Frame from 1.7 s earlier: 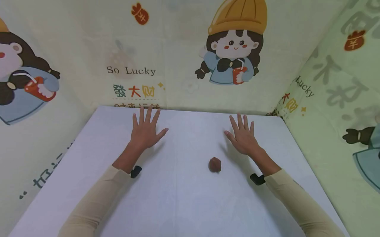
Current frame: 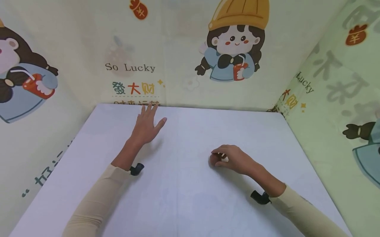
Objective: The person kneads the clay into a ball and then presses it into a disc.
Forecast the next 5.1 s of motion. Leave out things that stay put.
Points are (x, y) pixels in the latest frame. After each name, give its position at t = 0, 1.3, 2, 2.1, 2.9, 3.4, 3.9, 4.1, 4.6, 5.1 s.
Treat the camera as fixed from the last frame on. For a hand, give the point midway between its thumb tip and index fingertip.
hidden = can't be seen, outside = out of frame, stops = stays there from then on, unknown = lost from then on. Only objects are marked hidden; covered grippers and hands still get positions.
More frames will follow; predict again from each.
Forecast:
brown clay lump: (216, 159) (191, 134) (189, 133) (191, 134) (191, 137) (187, 136) (186, 133) (188, 134) (193, 135) (200, 133)
left hand: (159, 111) (188, 118) (188, 114) (190, 115) (184, 111) (178, 104) (173, 99) (179, 103) (190, 112) (195, 117)
right hand: (214, 161) (192, 134) (199, 116) (203, 110) (197, 107) (189, 111) (189, 112) (192, 112) (202, 106) (214, 95)

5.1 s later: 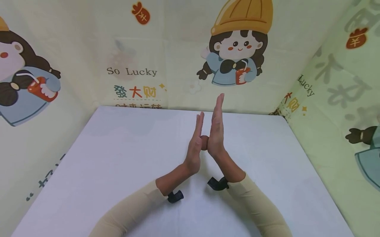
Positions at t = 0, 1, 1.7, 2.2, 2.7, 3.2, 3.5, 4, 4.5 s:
brown clay lump: (204, 143) (199, 142) (192, 137) (190, 135) (195, 136) (201, 140) (203, 140) (208, 140) (210, 140)
left hand: (200, 126) (190, 118) (179, 103) (177, 98) (188, 107) (197, 117) (199, 120) (204, 125) (207, 127)
right hand: (219, 105) (203, 113) (198, 119) (199, 122) (206, 119) (212, 115) (216, 112) (222, 105) (224, 102)

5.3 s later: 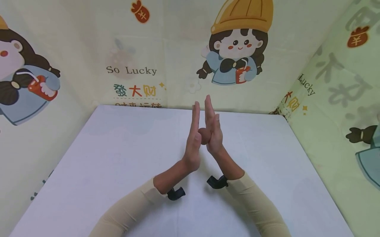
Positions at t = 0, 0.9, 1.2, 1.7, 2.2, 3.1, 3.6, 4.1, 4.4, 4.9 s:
brown clay lump: (204, 136) (195, 138) (194, 137) (193, 135) (196, 135) (204, 136) (208, 135) (209, 135) (209, 136) (206, 135)
left hand: (198, 119) (183, 105) (181, 103) (178, 100) (186, 103) (198, 114) (203, 120) (206, 124) (206, 125) (201, 120)
right hand: (212, 105) (200, 121) (200, 124) (200, 125) (204, 121) (215, 109) (221, 102) (223, 102) (222, 102) (215, 107)

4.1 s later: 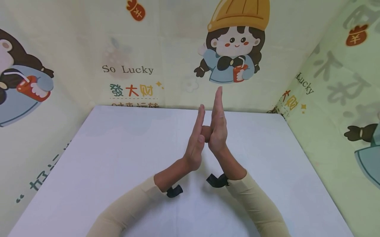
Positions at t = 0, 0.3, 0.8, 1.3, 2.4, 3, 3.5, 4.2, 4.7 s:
brown clay lump: (206, 134) (206, 134) (202, 134) (198, 133) (187, 128) (185, 125) (188, 127) (195, 132) (201, 133)
left hand: (203, 122) (203, 123) (197, 118) (191, 111) (174, 93) (172, 92) (180, 99) (190, 112) (195, 118)
right hand: (220, 100) (219, 99) (211, 105) (205, 109) (193, 117) (192, 115) (196, 113) (203, 109) (211, 104)

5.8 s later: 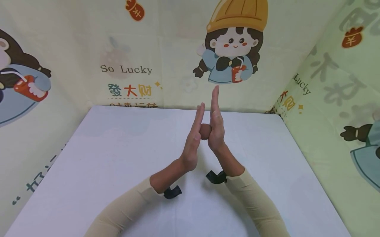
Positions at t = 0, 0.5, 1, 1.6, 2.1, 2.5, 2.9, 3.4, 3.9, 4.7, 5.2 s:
brown clay lump: (205, 132) (203, 131) (198, 130) (189, 130) (186, 129) (185, 128) (188, 130) (194, 130) (202, 132) (207, 133) (206, 129)
left hand: (200, 120) (197, 115) (191, 108) (179, 97) (170, 93) (171, 95) (179, 100) (188, 107) (197, 114) (203, 119) (200, 113)
right hand: (216, 99) (211, 103) (205, 107) (197, 116) (194, 121) (194, 121) (196, 119) (201, 112) (211, 105) (219, 101) (214, 100)

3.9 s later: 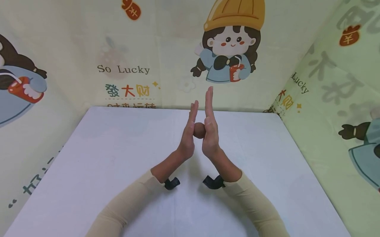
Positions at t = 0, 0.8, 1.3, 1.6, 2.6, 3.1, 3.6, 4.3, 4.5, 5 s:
brown clay lump: (200, 130) (204, 131) (203, 127) (200, 125) (187, 123) (186, 125) (187, 125) (190, 127) (192, 128) (198, 128)
right hand: (208, 103) (216, 99) (212, 98) (207, 98) (194, 110) (193, 115) (195, 117) (197, 111) (197, 109) (205, 101)

